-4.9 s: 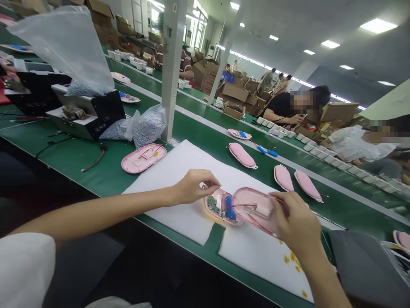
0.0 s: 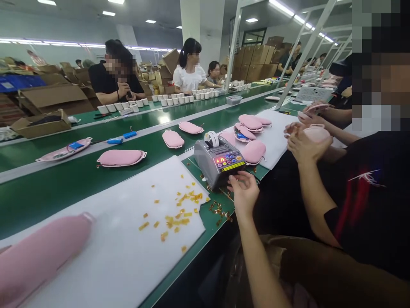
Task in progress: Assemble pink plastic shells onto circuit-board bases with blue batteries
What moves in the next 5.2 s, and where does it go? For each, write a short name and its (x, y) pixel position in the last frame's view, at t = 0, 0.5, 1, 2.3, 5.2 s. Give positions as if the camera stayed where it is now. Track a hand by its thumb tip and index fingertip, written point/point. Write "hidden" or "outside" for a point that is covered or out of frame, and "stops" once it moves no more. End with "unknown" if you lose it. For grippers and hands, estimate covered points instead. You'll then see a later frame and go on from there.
right hand: (230, 175)/(237, 174) (228, 174)/(233, 177) (213, 203)/(219, 203) (213, 295)/(210, 282) unknown

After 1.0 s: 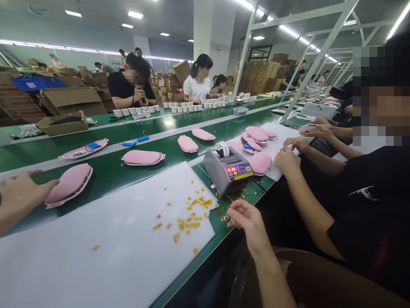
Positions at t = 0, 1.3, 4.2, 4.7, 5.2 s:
pink plastic shell cover: hidden hidden hidden outside (111, 262)
left hand: (63, 174)/(48, 172) (224, 289)/(210, 277) unknown
right hand: (227, 209)/(231, 209) (230, 292)/(225, 282) unknown

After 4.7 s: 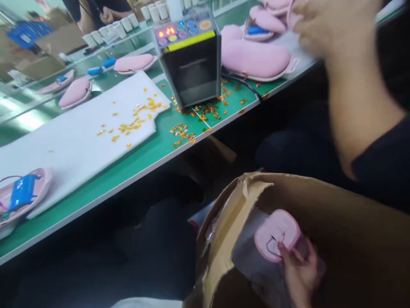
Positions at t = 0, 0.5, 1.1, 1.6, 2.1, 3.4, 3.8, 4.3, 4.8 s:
pink plastic shell cover: (277, 235) outside outside outside outside outside outside outside outside
right hand: (284, 246)/(315, 239) outside/(38, 124) outside outside outside outside outside outside outside

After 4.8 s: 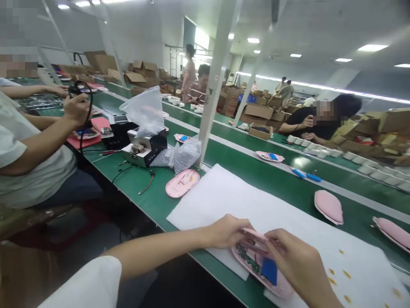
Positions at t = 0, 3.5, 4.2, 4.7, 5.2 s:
pink plastic shell cover: (258, 241) hidden (311, 194) stops
pink plastic shell cover: hidden hidden hidden (301, 251) (275, 247)
pink circuit-board base with blue battery: (183, 139) hidden hidden (253, 247) (254, 269)

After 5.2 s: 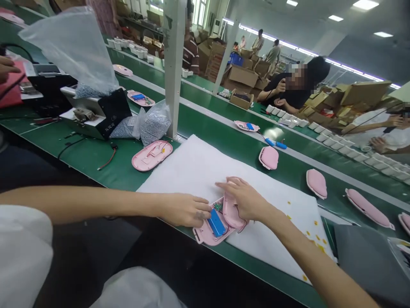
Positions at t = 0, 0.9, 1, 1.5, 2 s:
pink plastic shell cover: (236, 205) (277, 229) (274, 229) (244, 207) (232, 196)
pink circuit-board base with blue battery: (215, 224) (231, 218) (231, 218) stops
left hand: (198, 224)/(196, 224) (225, 210)/(223, 213) (225, 199)/(224, 203) (229, 195)/(232, 191) (227, 197)/(227, 184)
right hand: (240, 205)/(217, 187) (294, 224)/(298, 207) (292, 222)/(294, 204) (260, 202)/(266, 185) (229, 191)/(234, 175)

